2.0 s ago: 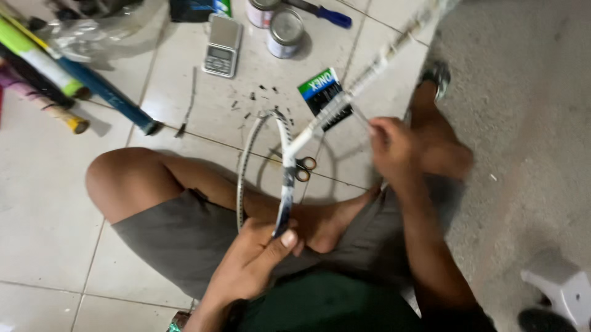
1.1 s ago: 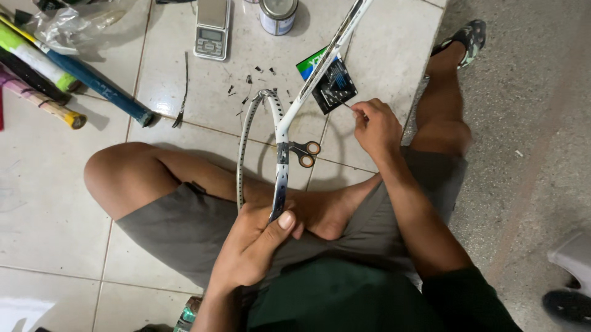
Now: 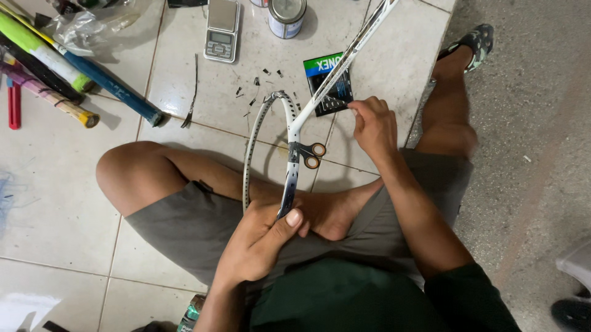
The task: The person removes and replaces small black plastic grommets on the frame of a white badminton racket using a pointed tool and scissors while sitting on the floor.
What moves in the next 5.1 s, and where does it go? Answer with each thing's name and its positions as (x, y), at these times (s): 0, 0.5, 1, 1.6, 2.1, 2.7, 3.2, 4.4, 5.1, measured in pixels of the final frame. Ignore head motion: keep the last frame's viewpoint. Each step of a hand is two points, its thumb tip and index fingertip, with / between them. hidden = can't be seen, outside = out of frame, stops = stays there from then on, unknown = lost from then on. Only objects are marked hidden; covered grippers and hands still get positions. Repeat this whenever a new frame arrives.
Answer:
white badminton racket: (295, 128) (288, 126) (304, 141) (306, 152) (314, 158) (319, 163) (334, 165) (337, 170) (342, 172)
thin pointed tool: (344, 103) (354, 110) (342, 186) (337, 182) (342, 185) (346, 192) (353, 206) (362, 214) (358, 214)
left hand: (299, 211)/(301, 237) (297, 211)/(300, 235) (300, 230)/(282, 255) (299, 244)/(277, 263) (301, 252)/(286, 269) (304, 260)/(279, 272) (305, 253)/(284, 250) (303, 251)/(275, 253) (306, 255)/(280, 250)
right hand: (361, 115)/(350, 105) (362, 114)/(354, 109) (378, 194)/(374, 187) (375, 191)/(364, 182) (372, 195)/(369, 192) (381, 196)/(373, 197) (408, 212)/(382, 212) (424, 219)/(389, 216) (416, 217)/(386, 218)

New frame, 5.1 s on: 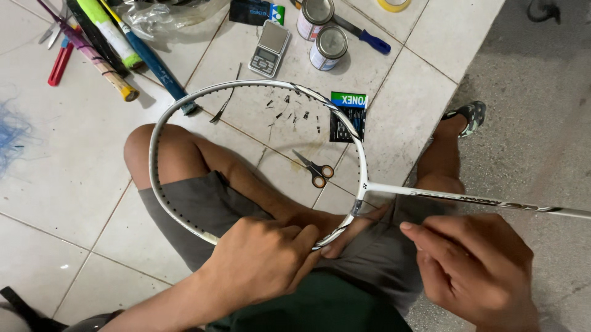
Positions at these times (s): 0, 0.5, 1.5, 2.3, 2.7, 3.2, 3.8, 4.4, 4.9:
white badminton racket: (366, 186) (365, 183) (362, 182) (360, 177) (358, 179) (359, 180) (354, 170) (346, 165) (350, 166)
thin pointed tool: (382, 219) (379, 216) (375, 217) (371, 219) (374, 207) (373, 207) (344, 203) (346, 198) (347, 198)
left hand: (320, 254)/(295, 246) (333, 253)/(304, 253) (335, 255)/(303, 265) (334, 249)/(320, 274) (331, 249)/(318, 276) (324, 244)/(307, 272) (310, 227)/(308, 262) (302, 221)/(300, 260) (305, 222)/(300, 263)
right hand: (432, 229)/(407, 226) (414, 222)/(402, 221) (409, 229)/(394, 221) (406, 233)/(393, 226) (400, 228)/(396, 219) (402, 231)/(394, 220) (351, 216)/(353, 209) (358, 213)/(359, 206) (354, 213)/(358, 210)

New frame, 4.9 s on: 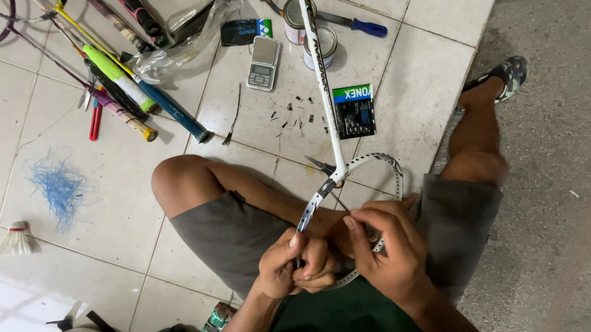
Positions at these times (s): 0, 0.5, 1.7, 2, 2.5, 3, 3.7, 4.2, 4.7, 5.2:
white badminton racket: (340, 171) (341, 170) (352, 187) (353, 186) (354, 185) (357, 149) (382, 121) (376, 105) (373, 104) (379, 110)
thin pointed tool: (342, 204) (341, 202) (371, 219) (366, 227) (373, 215) (403, 145) (376, 132) (365, 128) (361, 129) (363, 143)
left hand: (300, 235)/(304, 275) (300, 234)/(301, 277) (329, 263)/(298, 271) (330, 261)/(299, 272) (331, 261)/(301, 271) (321, 205)/(308, 206) (197, 173)/(223, 123) (225, 141)/(244, 105) (220, 135)/(237, 97) (226, 157)/(243, 120)
right hand: (351, 218)/(356, 214) (350, 215)/(354, 211) (398, 233)/(391, 225) (395, 244)/(387, 235) (402, 227)/(394, 222) (415, 145)/(412, 141) (437, 155)/(445, 141) (383, 148)/(375, 134) (380, 150)/(367, 137) (382, 150)/(372, 144)

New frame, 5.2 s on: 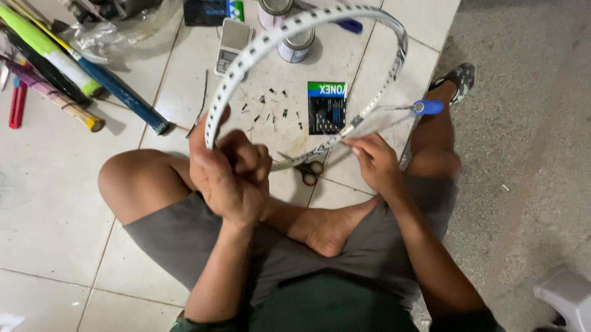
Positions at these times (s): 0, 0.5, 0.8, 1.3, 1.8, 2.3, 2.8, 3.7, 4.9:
white badminton racket: (374, 108) (417, 111) (424, 115) (406, 119) (400, 118) (406, 121) (395, 99) (400, 102) (425, 180)
thin pointed tool: (338, 139) (370, 150) (404, 162) (395, 162) (398, 153) (390, 159) (376, 133) (385, 137) (421, 198)
left hand: (201, 154)/(221, 112) (207, 320)/(222, 291) (281, 299)/(261, 313) (290, 287)/(278, 312) (282, 289)/(274, 312) (290, 288)/(273, 316) (213, 310)/(210, 291) (243, 304)/(233, 307) outside
right hand: (357, 147)/(347, 141) (448, 198)/(439, 194) (429, 195)/(426, 187) (427, 189)/(413, 180) (434, 184)/(414, 176) (431, 183)/(408, 174) (423, 167)/(416, 170) (426, 165)/(415, 169) (434, 229)/(429, 214)

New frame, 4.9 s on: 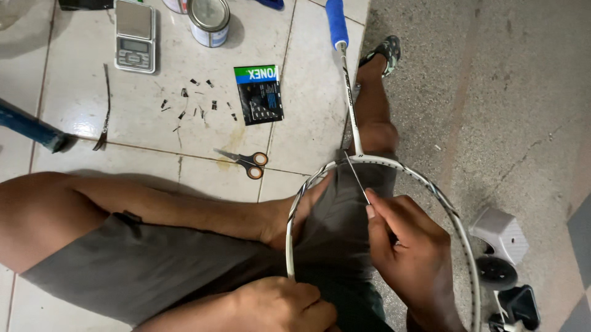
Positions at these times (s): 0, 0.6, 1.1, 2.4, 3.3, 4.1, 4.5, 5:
white badminton racket: (360, 158) (361, 159) (358, 148) (337, 128) (323, 135) (330, 134) (328, 122) (311, 118)
thin pointed tool: (357, 178) (355, 176) (346, 172) (339, 160) (337, 154) (407, 135) (393, 101) (356, 168)
left hand: (341, 324)/(322, 328) (334, 326)/(326, 328) (336, 324)/(316, 331) (59, 252)/(57, 178) (27, 152)/(46, 95) (33, 144)/(56, 89) (234, 159)/(199, 154) (286, 188)/(285, 169)
right hand: (374, 207)/(367, 193) (370, 206)/(361, 192) (357, 196)/(353, 184) (360, 175)/(353, 172) (362, 169)/(355, 165) (401, 154)/(403, 150) (392, 126)/(396, 117) (388, 180)/(387, 174)

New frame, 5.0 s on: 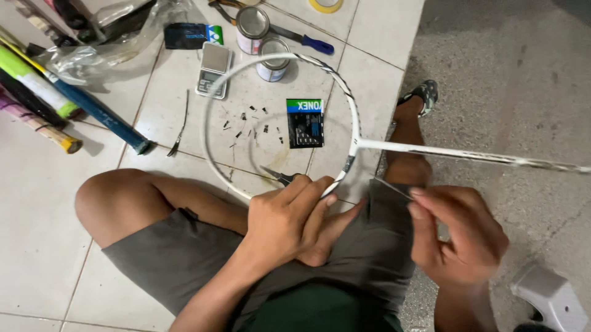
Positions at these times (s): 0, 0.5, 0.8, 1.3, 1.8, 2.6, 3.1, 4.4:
white badminton racket: (357, 143) (364, 152) (366, 154) (364, 153) (361, 150) (305, 119) (240, 82) (194, 89)
thin pointed tool: (393, 188) (377, 178) (377, 179) (365, 184) (349, 180) (341, 160) (336, 149) (255, 149)
left hand: (331, 198)/(331, 183) (330, 208)/(339, 193) (331, 211)/(343, 198) (327, 204)/(345, 196) (310, 187)/(335, 192) (266, 166)/(290, 163) (236, 147)/(241, 138) (197, 149)/(201, 136)
right hand: (422, 201)/(421, 195) (407, 192)/(395, 190) (403, 194)/(393, 189) (393, 195)/(386, 191) (365, 192)/(369, 186) (412, 182)/(417, 180) (353, 160)/(349, 155) (264, 156)/(259, 152)

